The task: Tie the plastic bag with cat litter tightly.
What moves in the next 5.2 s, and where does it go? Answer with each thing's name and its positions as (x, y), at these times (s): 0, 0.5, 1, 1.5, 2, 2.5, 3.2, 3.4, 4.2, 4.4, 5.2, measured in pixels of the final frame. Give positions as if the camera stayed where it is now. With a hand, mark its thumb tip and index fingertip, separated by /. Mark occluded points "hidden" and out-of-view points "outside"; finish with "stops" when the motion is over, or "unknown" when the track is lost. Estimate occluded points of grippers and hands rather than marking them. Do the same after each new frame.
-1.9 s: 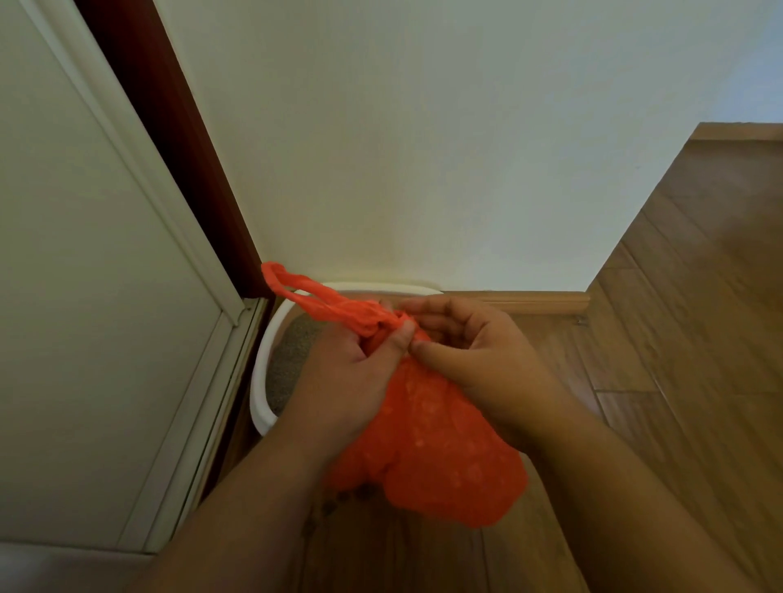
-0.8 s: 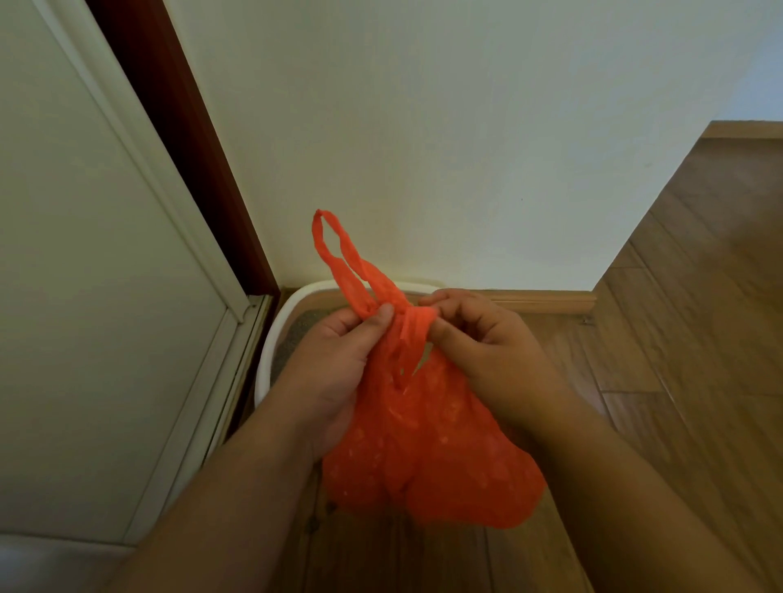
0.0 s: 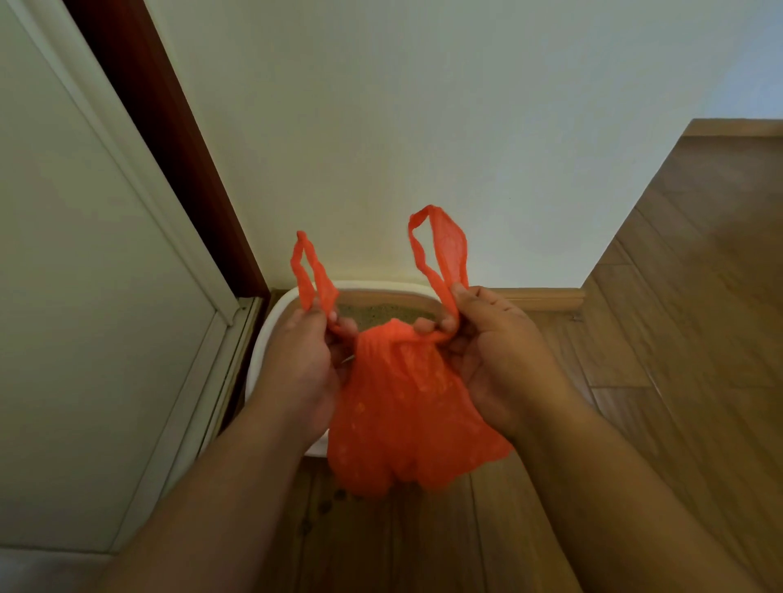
red plastic bag: (404, 406) (380, 411) (406, 428) (401, 447) (415, 437) (396, 451) (396, 432) (398, 439) (405, 427) (408, 406) (404, 395)
left hand: (320, 298)/(337, 319) (286, 304)/(304, 319) (348, 295)/(368, 288) (368, 304)/(391, 323) (416, 329)/(444, 303) (418, 332)/(400, 317) (393, 313)/(391, 312) (388, 313)/(387, 323) (390, 313)/(403, 306) (362, 311)/(387, 295) (373, 296)/(339, 240)
right hand: (452, 288)/(436, 296) (467, 300)/(445, 309) (450, 327)/(424, 302) (445, 310)/(428, 315) (431, 370)/(411, 352) (409, 315)/(385, 334) (404, 338)/(418, 309) (402, 340)/(385, 317) (402, 321)/(404, 322) (445, 287)/(422, 292) (467, 287)/(448, 303)

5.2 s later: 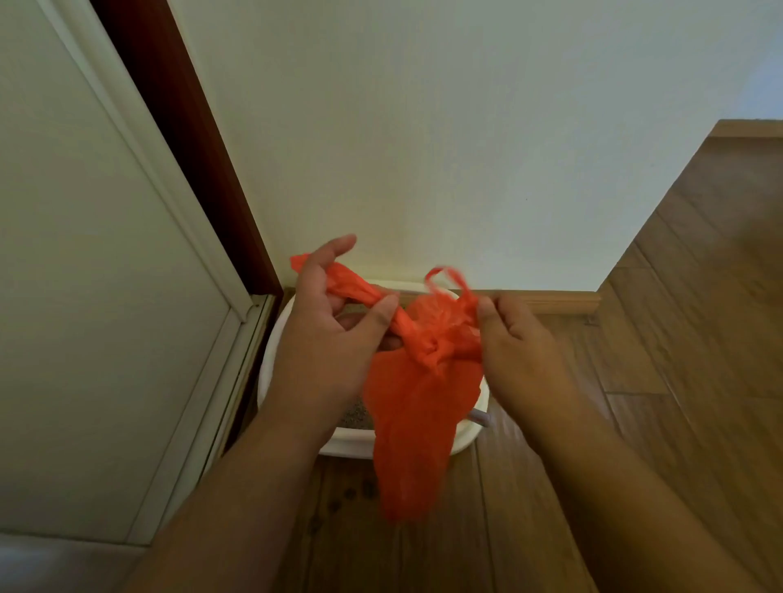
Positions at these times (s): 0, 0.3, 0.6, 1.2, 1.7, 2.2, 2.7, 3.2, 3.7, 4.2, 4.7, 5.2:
red plastic bag: (421, 397) (403, 439) (392, 454) (434, 427) (445, 433) (465, 474) (456, 474) (481, 469) (471, 453) (443, 442) (460, 456) (440, 447)
left hand: (391, 297)/(358, 240) (420, 326)/(415, 293) (424, 338)/(435, 315) (392, 331)/(428, 313) (440, 368)/(436, 330) (492, 434)/(460, 312) (459, 374)/(437, 339) (517, 461)/(443, 296) (490, 418)/(431, 302) (445, 348)/(430, 313) (464, 389)/(448, 308) (438, 364)/(435, 312)
right hand: (486, 289)/(466, 305) (439, 292)/(391, 321) (393, 366)/(386, 338) (429, 360)/(426, 304) (416, 341)/(416, 290) (452, 313)/(438, 312) (410, 355)/(408, 287) (459, 318)/(439, 305) (446, 325)/(425, 308) (409, 355)/(406, 295) (430, 342)/(421, 312) (407, 332)/(414, 324)

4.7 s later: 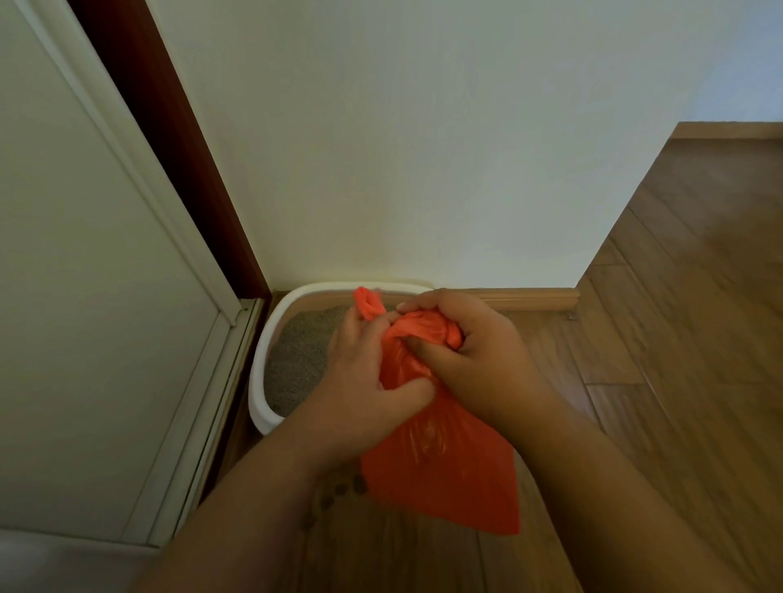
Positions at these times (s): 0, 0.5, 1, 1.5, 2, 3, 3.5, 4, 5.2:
red plastic bag: (438, 438) (421, 432) (429, 365) hidden hidden hidden hidden hidden hidden
left hand: (441, 376)/(425, 303) (419, 356)/(415, 307) (415, 285)/(415, 269) unknown
right hand: (409, 334)/(400, 306) (388, 326)/(394, 319) (405, 252)/(408, 245) unknown

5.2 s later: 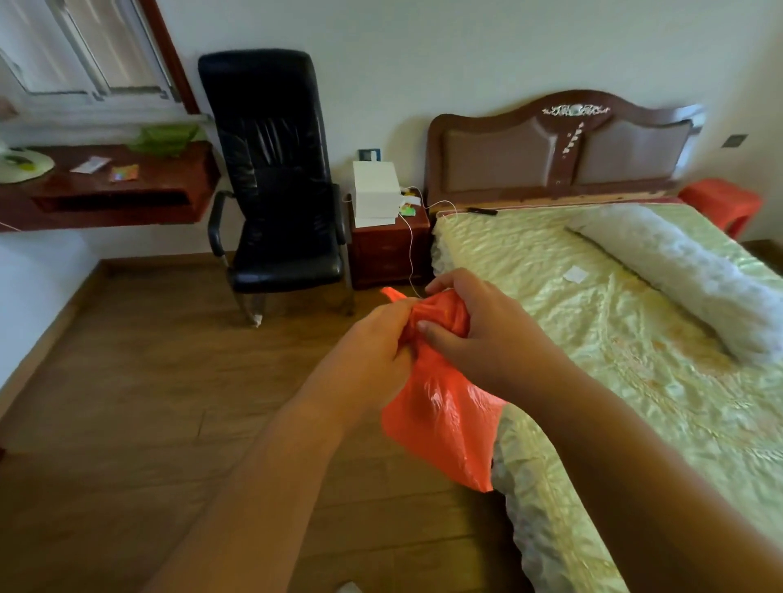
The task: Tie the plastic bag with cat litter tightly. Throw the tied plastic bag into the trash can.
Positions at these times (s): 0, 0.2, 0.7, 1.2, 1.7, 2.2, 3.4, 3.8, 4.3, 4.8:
red plastic bag: (440, 397) (383, 351) (372, 250) (396, 187) (371, 154) (367, 183) (380, 307) (383, 314) (380, 323) (378, 325)
left hand: (415, 340)/(436, 309) (375, 304)/(396, 277) (368, 227)/(377, 212) (386, 180)/(390, 169) (373, 149)/(376, 141) (367, 179)/(368, 174) (373, 306)/(373, 306) (383, 313)/(381, 316) (382, 329)/(381, 331) (374, 333)/(371, 330)
right hand: (420, 325)/(425, 288) (377, 295)/(385, 261) (353, 214)/(365, 203) (375, 169)/(380, 161) (362, 139)/(368, 134) (361, 172)/(364, 166) (378, 298)/(380, 294) (387, 308)/(384, 305) (383, 323)/(384, 324) (377, 319)/(380, 323)

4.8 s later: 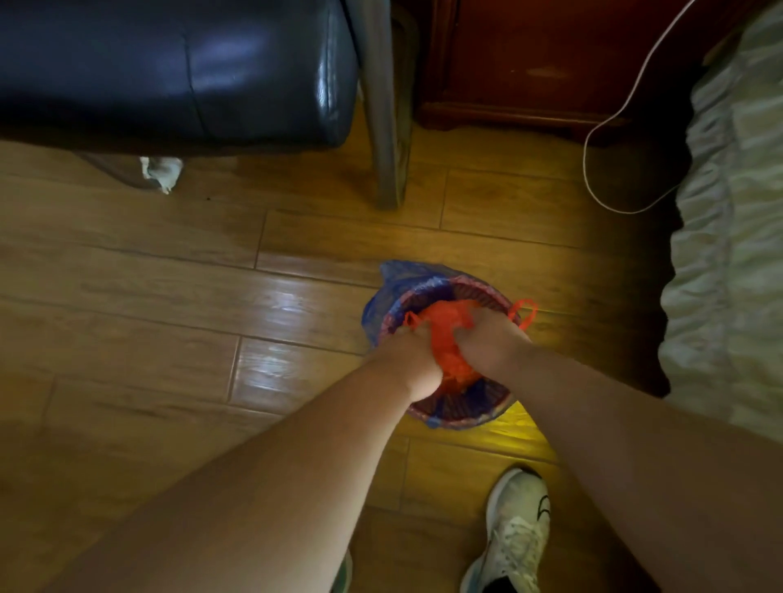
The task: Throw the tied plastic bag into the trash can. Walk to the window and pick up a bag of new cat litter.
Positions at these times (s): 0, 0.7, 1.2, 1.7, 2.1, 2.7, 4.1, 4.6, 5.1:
red plastic bag: (449, 340) (476, 390) (476, 390) hidden hidden hidden hidden hidden hidden

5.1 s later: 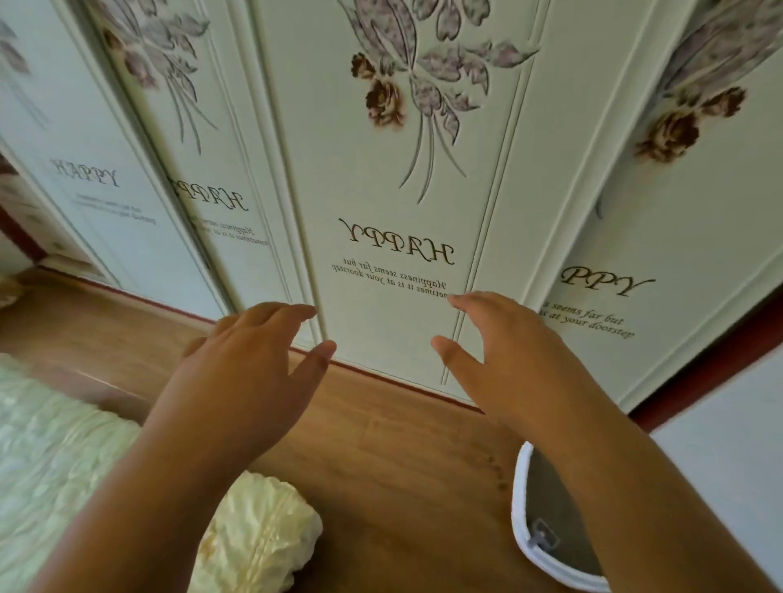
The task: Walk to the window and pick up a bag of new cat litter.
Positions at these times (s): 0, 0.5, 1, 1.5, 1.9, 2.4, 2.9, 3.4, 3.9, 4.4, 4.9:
left hand: (335, 339)/(321, 301) (274, 242)/(258, 228) (206, 202)/(191, 197) (178, 153)/(153, 155) (126, 161)/(103, 164) (23, 125)/(1, 127) outside outside outside outside outside
right hand: (436, 333)/(451, 286) (328, 232)/(335, 209) (240, 193)/(242, 180) (194, 151)/(181, 138) (145, 154)/(131, 143) (49, 130)/(40, 120) outside outside outside outside outside

